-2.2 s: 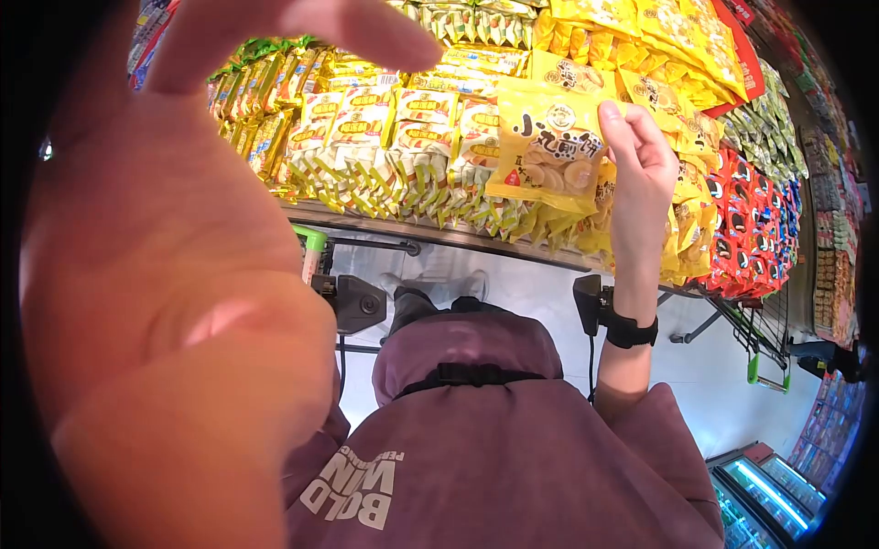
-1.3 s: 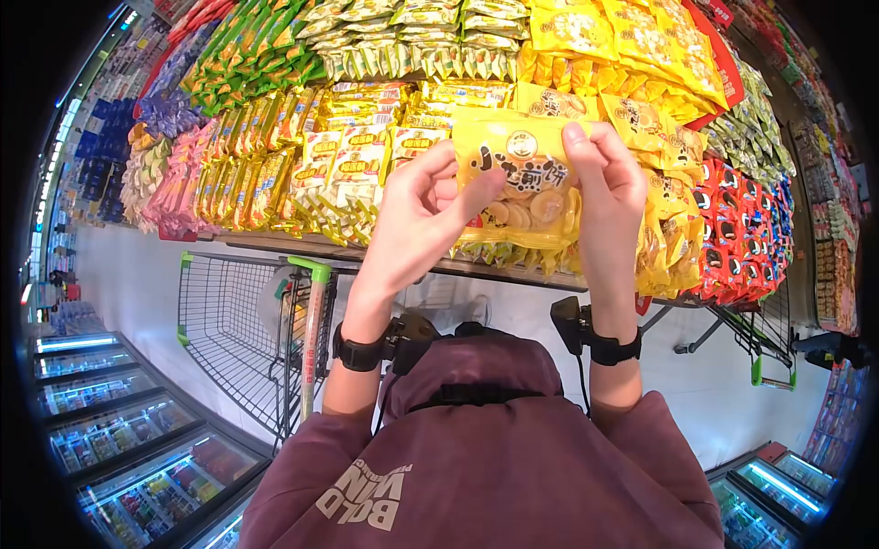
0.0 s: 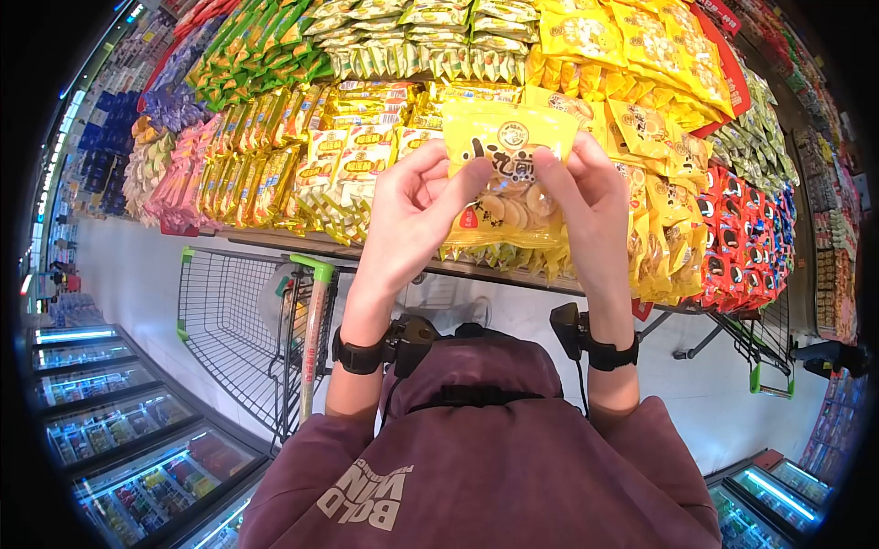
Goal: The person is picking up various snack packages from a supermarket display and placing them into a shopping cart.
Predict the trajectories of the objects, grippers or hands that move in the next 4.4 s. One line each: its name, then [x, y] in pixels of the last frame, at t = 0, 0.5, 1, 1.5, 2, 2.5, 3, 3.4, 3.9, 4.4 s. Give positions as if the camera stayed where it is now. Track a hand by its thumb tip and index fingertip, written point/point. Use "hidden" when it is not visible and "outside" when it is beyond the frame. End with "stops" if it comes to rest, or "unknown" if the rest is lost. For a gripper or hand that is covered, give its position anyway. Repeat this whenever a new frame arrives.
yellow bag of mini round crackers: [507, 174] [504, 175] [498, 173] [495, 174] [491, 173] [491, 159] [495, 212] [490, 174] [481, 141] [499, 156]
left hand: [482, 166]/[487, 149] [482, 168]/[485, 156] [467, 167]/[476, 145] [460, 160]/[469, 158] [432, 150]/[453, 161] [468, 194]/[452, 151] [448, 210]/[456, 185] [460, 185]/[436, 135] [475, 181]/[475, 171] [470, 174]/[453, 144]
right hand: [539, 155]/[532, 140] [544, 156]/[532, 145] [549, 158]/[536, 155] [538, 159]/[529, 148] [535, 158]/[527, 147] [507, 187]/[508, 151] [504, 215]/[495, 184] [504, 181]/[522, 127] [488, 174]/[494, 144] [524, 153]/[520, 143]

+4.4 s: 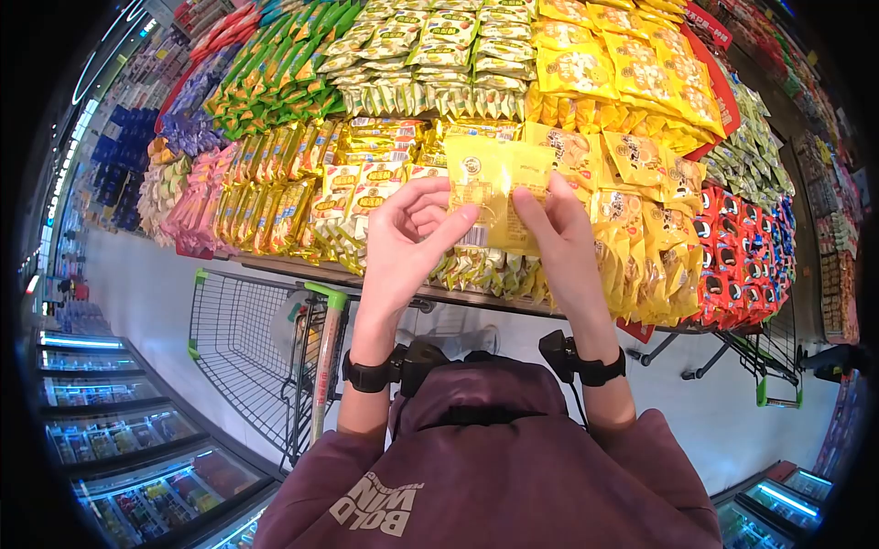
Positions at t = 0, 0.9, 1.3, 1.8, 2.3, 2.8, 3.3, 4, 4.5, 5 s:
yellow bag of mini round crackers: [499, 195] [511, 199] [484, 191] [474, 193] [466, 198] [470, 175] [482, 189] [484, 183] [478, 200] [484, 196]
left hand: [473, 213]/[458, 185] [515, 238]/[490, 189] [451, 198]/[446, 171] [475, 229]/[456, 183] [471, 226]/[453, 182] [477, 213]/[459, 176] [457, 212]/[432, 183] [473, 217]/[444, 190] [479, 224]/[462, 188] [468, 216]/[450, 186]
right hand: [520, 192]/[517, 183] [541, 182]/[519, 168] [499, 214]/[510, 171] [496, 230]/[510, 180] [497, 228]/[512, 178] [475, 236]/[492, 181] [514, 200]/[504, 178] [500, 201]/[504, 176] [493, 210]/[490, 188] [495, 205]/[490, 187]

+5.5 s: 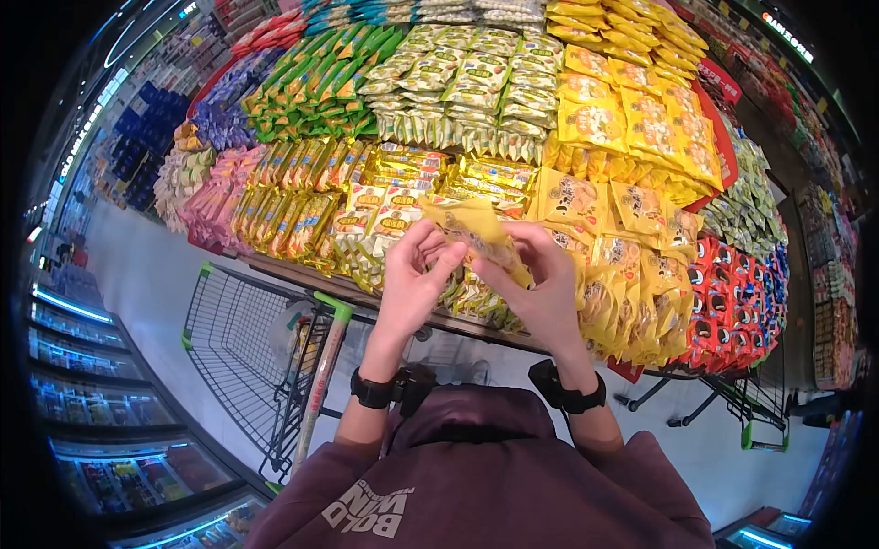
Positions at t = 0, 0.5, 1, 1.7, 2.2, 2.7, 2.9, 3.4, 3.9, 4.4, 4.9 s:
yellow bag of mini round crackers: [475, 237] [457, 270] [448, 258] [417, 277] [383, 240] [390, 250] [430, 237] [617, 324] [640, 340] [635, 347] [604, 315]
left hand: [462, 249]/[456, 218] [474, 273]/[466, 232] [443, 263]/[438, 247] [414, 280]/[418, 271] [367, 233]/[378, 233] [376, 244]/[388, 243] [417, 227]/[427, 228] [616, 326]/[614, 313] [642, 343]/[635, 330] [635, 356]/[631, 340] [604, 319]/[597, 303]
right hand: [481, 267]/[493, 234] [483, 286]/[483, 254] [468, 280]/[481, 256] [424, 322]/[438, 300] [403, 331]/[407, 317] [391, 349]/[390, 336] [436, 355]/[434, 342] [542, 366]/[539, 351] [574, 384]/[567, 372] [563, 404]/[553, 396] [559, 379]/[554, 370]

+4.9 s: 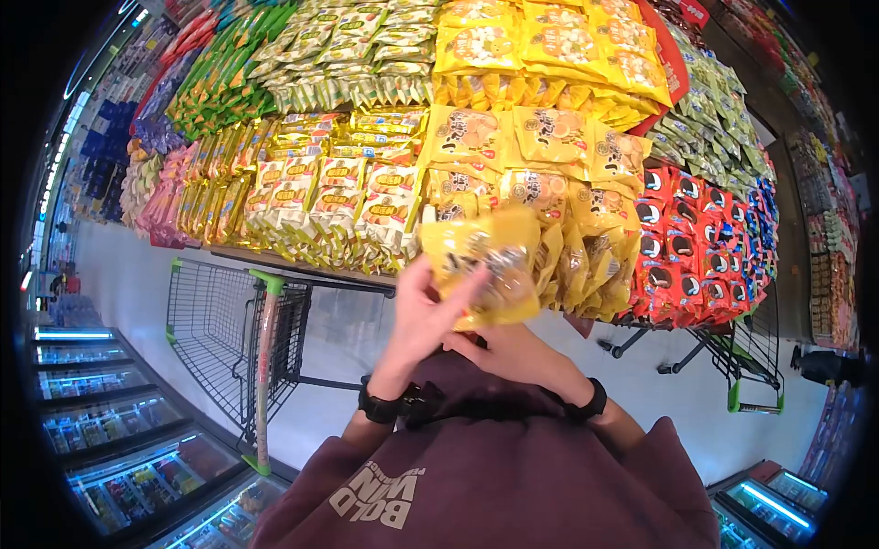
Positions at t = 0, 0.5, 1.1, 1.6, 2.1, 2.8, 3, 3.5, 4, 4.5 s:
yellow bag of mini round crackers: [483, 268] [348, 232] [374, 223] [364, 246] [410, 210] [338, 185] [337, 190] [310, 202] [314, 206] [328, 204]
yellow bag of mini round crackers: [552, 137] [552, 137] [552, 137] [552, 137] [543, 110] [375, 178] [383, 206] [361, 202] [380, 212] [397, 207]
left hand: [481, 274]/[476, 254] [324, 233]/[338, 224] [353, 222]/[369, 214] [343, 245]/[358, 242] [406, 212]/[402, 204] [369, 198]/[368, 174] [372, 212]/[364, 182] [322, 200]/[327, 186] [356, 247]/[340, 191] [319, 190]/[337, 175]
right hand: [454, 342]/[451, 331] [455, 340]/[450, 330] [610, 168]/[608, 134] [555, 165]/[544, 113] [570, 126]/[552, 92] [387, 241]/[381, 169] [374, 240]/[404, 198] [354, 216]/[369, 199] [384, 183]/[384, 179] [395, 176]/[401, 165]

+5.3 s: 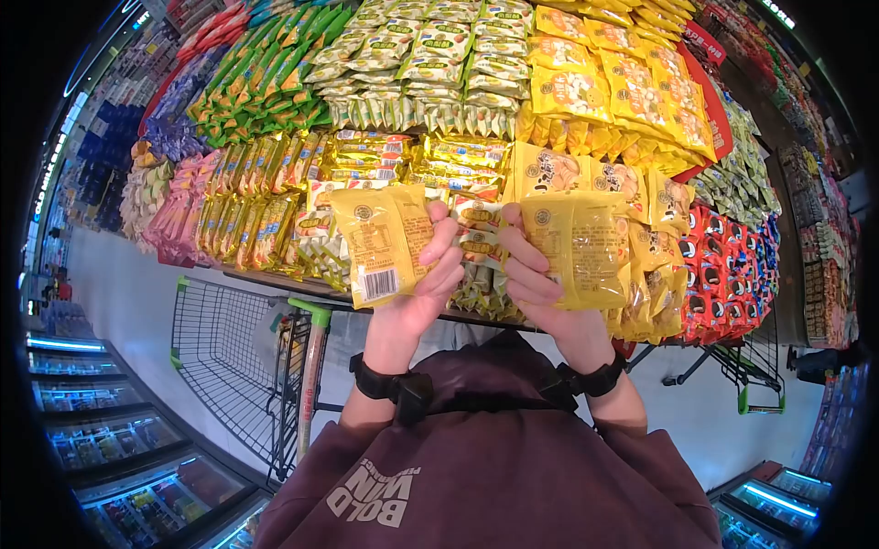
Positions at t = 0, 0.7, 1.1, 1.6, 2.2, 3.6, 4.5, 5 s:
yellow bag of mini round crackers: [386, 244] [385, 246] [390, 247] [452, 219] [466, 204] [492, 212] [473, 219] [461, 224]
yellow bag of mini round crackers: [574, 251] [579, 258] [582, 263] [528, 226] [492, 234] [508, 267] [530, 245] [517, 240]
left hand: [389, 212]/[439, 214] [382, 209]/[448, 219] [390, 209]/[458, 228] [434, 203]/[432, 184] [481, 235]/[468, 234] [500, 250]/[493, 243] [439, 226]/[466, 233] [504, 259]/[489, 243]
right hand: [558, 214]/[514, 216] [573, 198]/[515, 226] [579, 197]/[517, 230] [546, 226]/[534, 195] [514, 246]/[517, 212] [537, 269]/[546, 227] [538, 267]/[546, 233] [529, 255]/[538, 228]

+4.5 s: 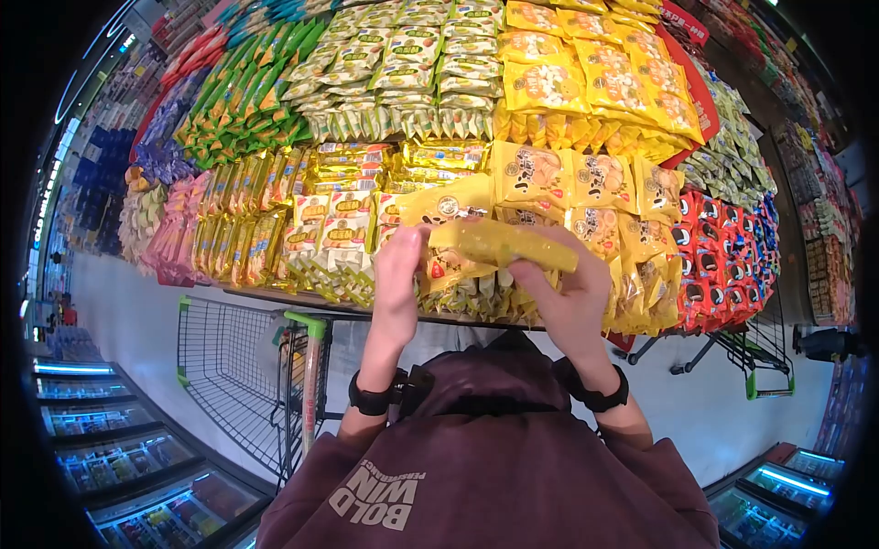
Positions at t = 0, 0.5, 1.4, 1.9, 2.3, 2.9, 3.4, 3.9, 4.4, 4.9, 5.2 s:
yellow bag of mini round crackers: [448, 224] [434, 231] [446, 239] [456, 238] [464, 237] [471, 241] [475, 259] [523, 273] [524, 337] [481, 389] [375, 396]
yellow bag of mini round crackers: [504, 247] [492, 242] [503, 284] [483, 267] [476, 261] [477, 277] [477, 290] [525, 296] [528, 361] [485, 413] [384, 418]
left hand: [412, 235]/[443, 239] [480, 262]/[465, 247] [390, 227]/[450, 252] [473, 282]/[472, 262] [467, 283]/[461, 253] [472, 292]/[444, 213] [468, 298]/[458, 246] [526, 306]/[504, 267] [519, 362]/[506, 330] [473, 420]/[463, 396] [369, 433]/[356, 406]
right hand: [515, 268]/[519, 233] [504, 257]/[513, 228] [502, 291]/[513, 264] [525, 267]/[491, 256] [492, 282]/[511, 217] [478, 293]/[497, 235] [487, 298]/[498, 249] [542, 319]/[550, 262] [542, 374]/[547, 324] [477, 435]/[483, 387] [380, 432]/[384, 389]

